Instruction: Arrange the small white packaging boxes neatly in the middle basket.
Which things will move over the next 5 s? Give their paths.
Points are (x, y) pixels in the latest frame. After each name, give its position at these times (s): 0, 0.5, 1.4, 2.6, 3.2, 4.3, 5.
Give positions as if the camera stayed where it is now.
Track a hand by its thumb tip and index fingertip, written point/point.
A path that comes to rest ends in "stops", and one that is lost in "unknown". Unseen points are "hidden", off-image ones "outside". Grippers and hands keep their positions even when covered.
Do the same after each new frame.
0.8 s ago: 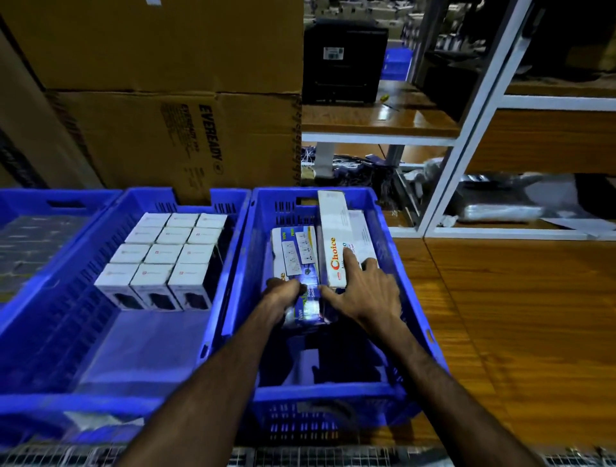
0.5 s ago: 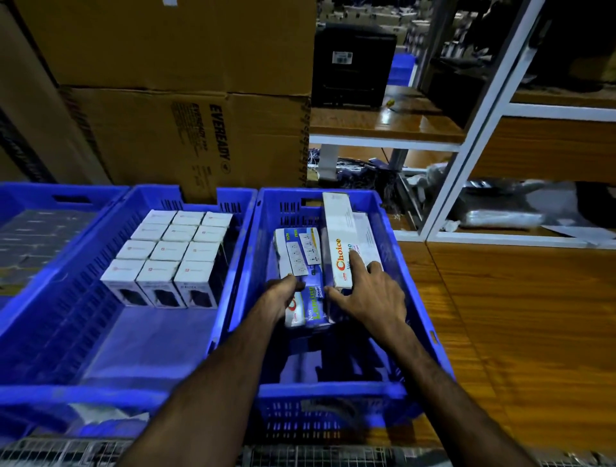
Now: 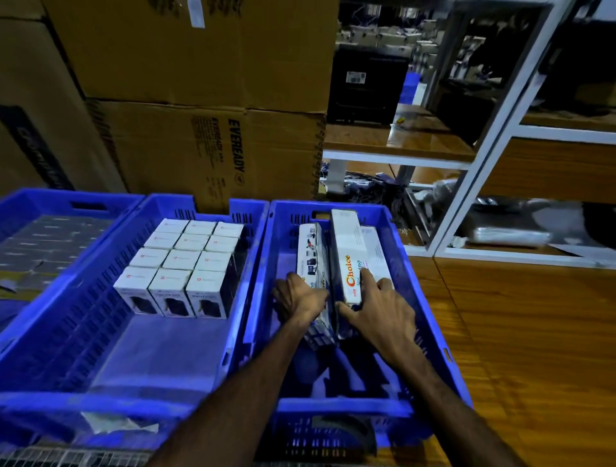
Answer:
white and blue Choice Lamino box: (314, 279) (307, 274) (299, 244) (294, 241) (318, 270) (321, 278) (319, 281)
white and blue Choice Lamino box: (348, 260) (346, 273) stops
left hand: (328, 291)/(298, 282) (317, 294)/(294, 277) (274, 264)/(285, 262) (269, 266)/(299, 264) (320, 260)/(329, 267) (326, 276)/(322, 261) (310, 257)/(315, 269)
right hand: (336, 301)/(366, 269) (327, 321)/(356, 282) (336, 236)/(327, 243) (304, 221)/(296, 233) (363, 246)/(376, 236) (394, 279)/(406, 250) (401, 280)/(410, 258)

